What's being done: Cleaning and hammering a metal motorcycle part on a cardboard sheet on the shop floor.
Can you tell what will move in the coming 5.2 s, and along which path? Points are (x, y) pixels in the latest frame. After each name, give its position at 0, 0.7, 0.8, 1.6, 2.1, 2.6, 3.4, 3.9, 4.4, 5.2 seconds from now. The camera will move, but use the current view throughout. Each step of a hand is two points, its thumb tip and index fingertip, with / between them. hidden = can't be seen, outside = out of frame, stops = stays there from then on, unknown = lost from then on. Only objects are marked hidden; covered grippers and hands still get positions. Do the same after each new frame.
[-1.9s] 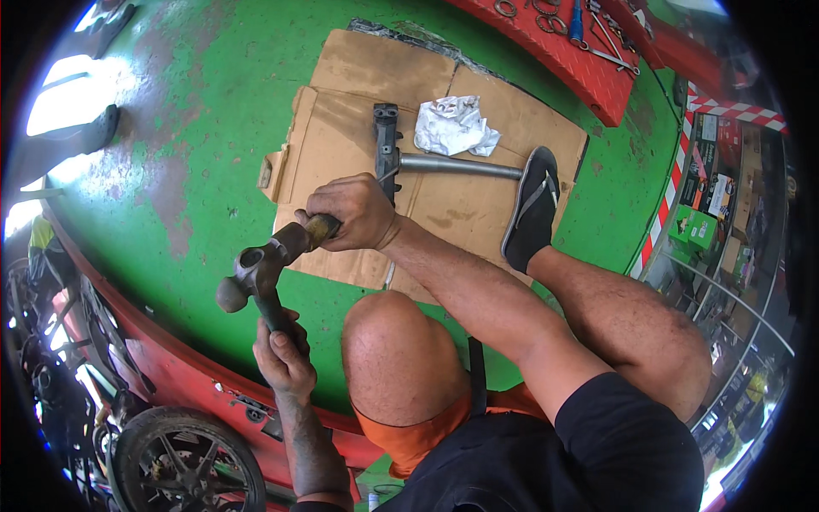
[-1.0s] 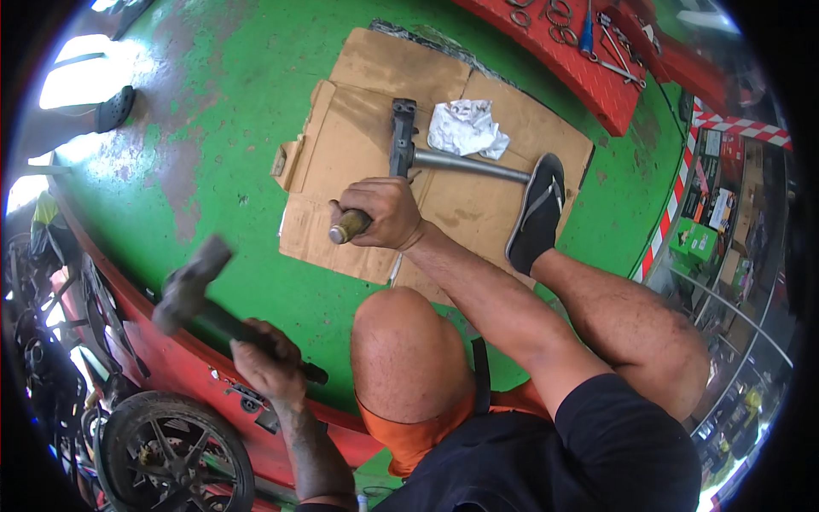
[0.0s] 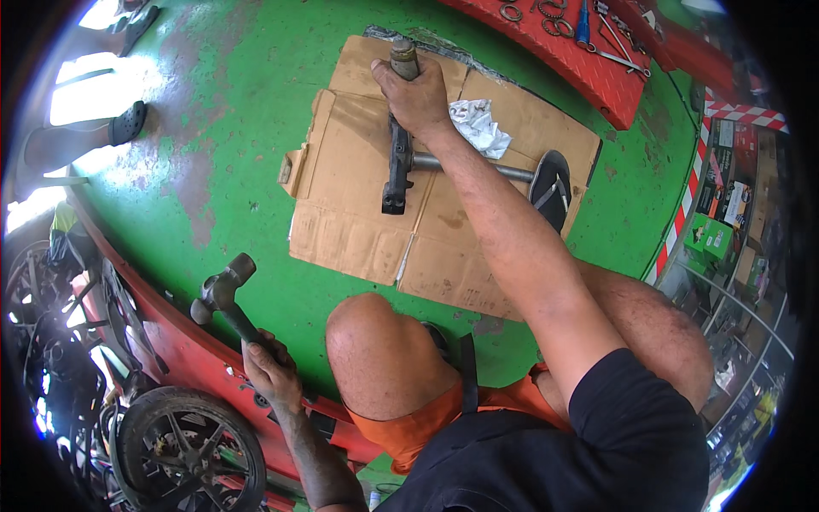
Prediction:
ball-peen hammer: (238, 320) (248, 313) (248, 312) (239, 188) (249, 178) (232, 289) (327, 233) (325, 236) (321, 230) (313, 250)
long screwdriver with yellowish handle: (408, 82) (408, 80) (408, 80) (345, 136) (345, 138) (387, 225) (462, 163) (384, 151) (339, 250) (347, 264)
metal motorcycle steering stem: (429, 161) (429, 161) (429, 161) (429, 161) (429, 161) (434, 168) (444, 208) (429, 191) stops
left hand: (248, 342)/(268, 337) (255, 335)/(274, 332) (256, 334)/(275, 331) (228, 234)/(257, 247) (251, 199)/(252, 228) (239, 314)/(257, 319) (332, 252)/(323, 259) (331, 253)/(326, 259) (339, 262)/(337, 255) (319, 268)/(321, 273)
right hand: (374, 68)/(388, 87) (374, 67)/(389, 85) (373, 66)/(388, 86) (311, 137)/(323, 128) (309, 147)/(325, 136) (357, 241)/(357, 231) (441, 194)/(420, 200) (351, 167)/(365, 147) (314, 271)/(317, 258) (319, 279)/(329, 269)

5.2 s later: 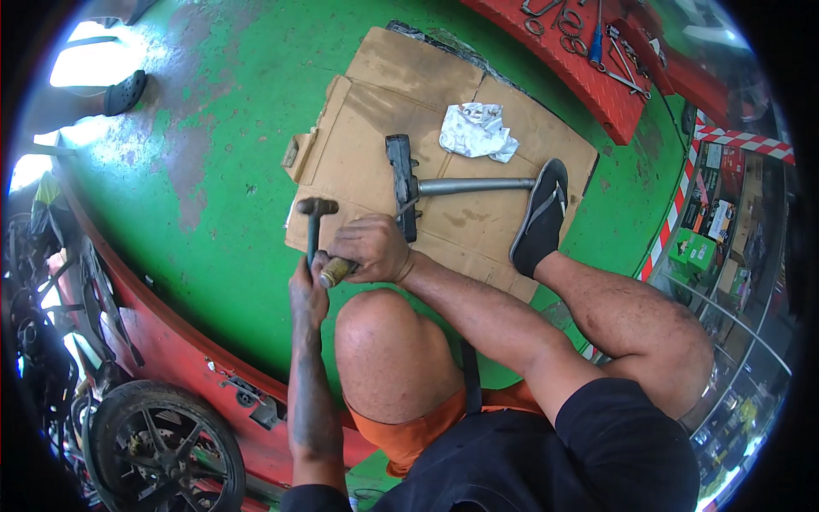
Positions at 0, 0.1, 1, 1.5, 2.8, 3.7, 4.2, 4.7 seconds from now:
ball-peen hammer: (312, 239) (293, 278) (291, 368) (253, 338) (234, 284) (269, 158) (197, 305) (232, 322)
long screwdriver with yellowish handle: (358, 252) (355, 253) (384, 253) (348, 177) (344, 153) (355, 151) (334, 255) (342, 253)
left hand: (318, 259)/(317, 265) (299, 295)/(309, 305) (321, 367)/(334, 364) (270, 353)/(284, 356) (249, 310)/(257, 306) (262, 176)/(275, 204) (209, 326)/(231, 318) (242, 340)/(258, 335)
right hand: (327, 267)/(339, 256) (324, 267)/(338, 256) (351, 267)/(362, 258) (303, 194)/(313, 172) (309, 161)/(313, 147) (322, 152)/(325, 142) (308, 281)/(311, 250) (318, 284)/(320, 256)

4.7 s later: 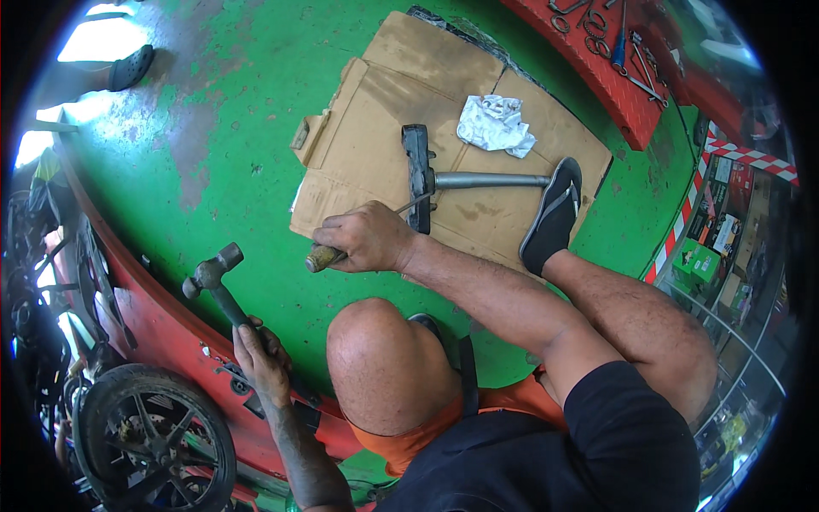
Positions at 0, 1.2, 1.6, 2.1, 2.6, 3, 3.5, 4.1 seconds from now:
ball-peen hammer: (230, 307) (333, 227) (327, 247) (327, 233) (305, 245) (233, 280) (192, 307) (278, 265)
long screwdriver with yellowish handle: (351, 239) (448, 113) (352, 202) (357, 183) (378, 186) (377, 171) (374, 182) (421, 67)
metal motorcycle steering stem: (450, 180) (433, 141) (459, 141) stops
left hand: (240, 327)/(257, 323) (337, 243)/(332, 245) (336, 243)/(328, 233) (334, 243)/(330, 243) (309, 263)/(313, 267) (256, 315)/(259, 314) (223, 322)/(243, 324) (287, 283)/(296, 293)
right hand: (324, 271)/(327, 242) (428, 148)/(422, 138) (326, 225)/(333, 207) (319, 198)/(338, 187) (343, 202)/(357, 190) (336, 180)/(358, 172) (335, 192)/(353, 183) (376, 66)/(388, 72)

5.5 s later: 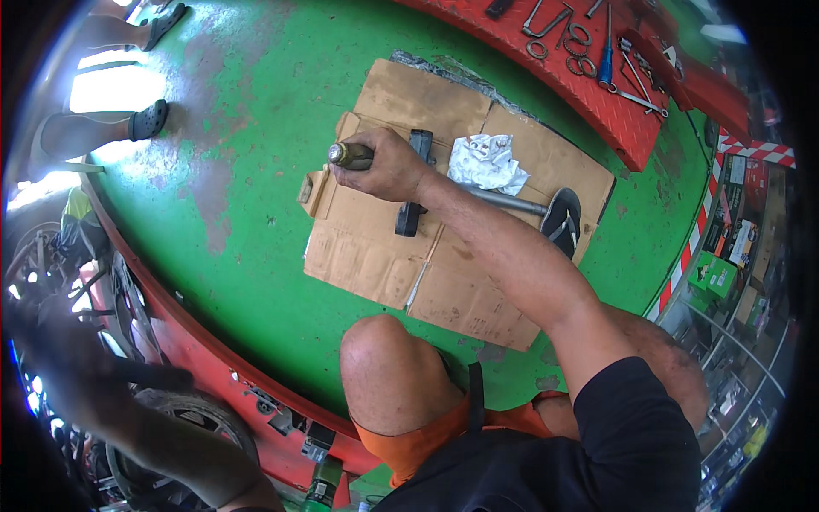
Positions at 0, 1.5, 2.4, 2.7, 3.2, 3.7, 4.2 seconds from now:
ball-peen hammer: (83, 358) (329, 255) (323, 251) (325, 253) (325, 259) (325, 260) (279, 317)
long screwdriver with yellowish handle: (371, 163) (443, 148) (344, 259) (349, 264) (357, 275) (359, 275) (357, 248)
metal motorcycle steering stem: (454, 189) (432, 217) (406, 231) stops
left hand: (29, 284)/(55, 299) (337, 274)/(330, 279) (334, 278)/(327, 272) (332, 280)/(326, 272) (338, 281)/(331, 279) (337, 279)/(331, 280) (290, 331)/(300, 335)
right hand: (332, 177)/(335, 165) (425, 172)/(396, 163) (321, 278)/(323, 264) (326, 283)/(330, 268) (338, 295)/(336, 282) (337, 295)/(337, 282) (329, 262)/(338, 250)

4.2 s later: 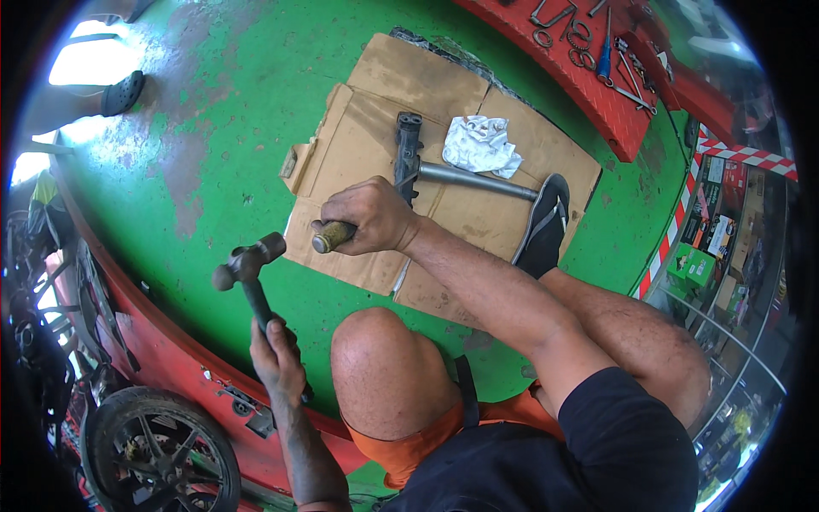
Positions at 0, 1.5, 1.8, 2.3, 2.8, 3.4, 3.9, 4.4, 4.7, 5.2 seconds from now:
ball-peen hammer: (260, 305) (202, 337) (266, 322) (265, 312) (271, 313) (242, 224) (164, 63) (155, 195) (235, 298) (256, 314)
long screwdriver with yellowish handle: (353, 223) (360, 158) (418, 212) (437, 91) (420, 74) (372, 99) (364, 106) (401, 82) (338, 209) (338, 193)
left hand: (273, 320)/(283, 325) (218, 356)/(237, 357) (274, 340)/(284, 347) (275, 328)/(284, 337) (282, 330)/(290, 342) (245, 249)/(261, 257) (154, 105)/(169, 130) (163, 211)/(192, 231) (244, 314)/(264, 323) (265, 334)/(280, 342)
right hand: (322, 238)/(332, 225) (327, 177)/(331, 156) (384, 221)/(383, 211) (386, 80)/(400, 97) (379, 57)/(392, 76) (325, 93)/(339, 98) (321, 105)/(330, 109) (354, 79)/(366, 89) (309, 231)/(314, 211) (308, 213)/(314, 197)

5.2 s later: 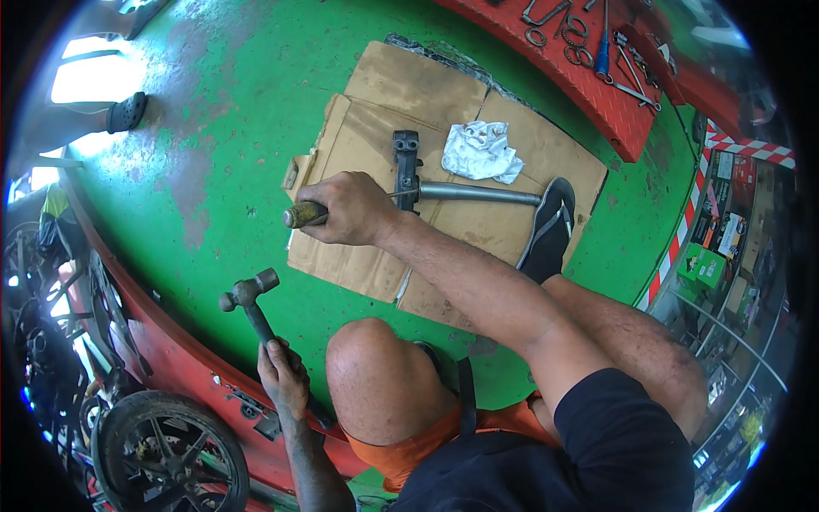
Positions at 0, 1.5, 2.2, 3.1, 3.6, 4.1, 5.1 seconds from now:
ball-peen hammer: (260, 324) (328, 259) (328, 252) (329, 244) (273, 343) (154, 445) (246, 345)
long screwdriver with yellowish handle: (333, 207) (438, 228) (449, 132) (343, 272) (352, 269) (345, 270) (353, 146)
metal motorcycle steering stem: (436, 189) (442, 188) (439, 215) (436, 207) stops
left hand: (269, 342)/(284, 350) (327, 278)/(319, 280) (331, 269)/(321, 271) (336, 272)/(334, 264) (280, 356)/(295, 349) (175, 446)/(189, 426) (256, 360)/(271, 363)
right hand: (304, 228)/(310, 212) (403, 245)/(399, 234) (428, 160)/(399, 151) (321, 297)/(321, 279) (323, 291)/(330, 274) (314, 288)/(330, 270) (306, 165)/(322, 161)

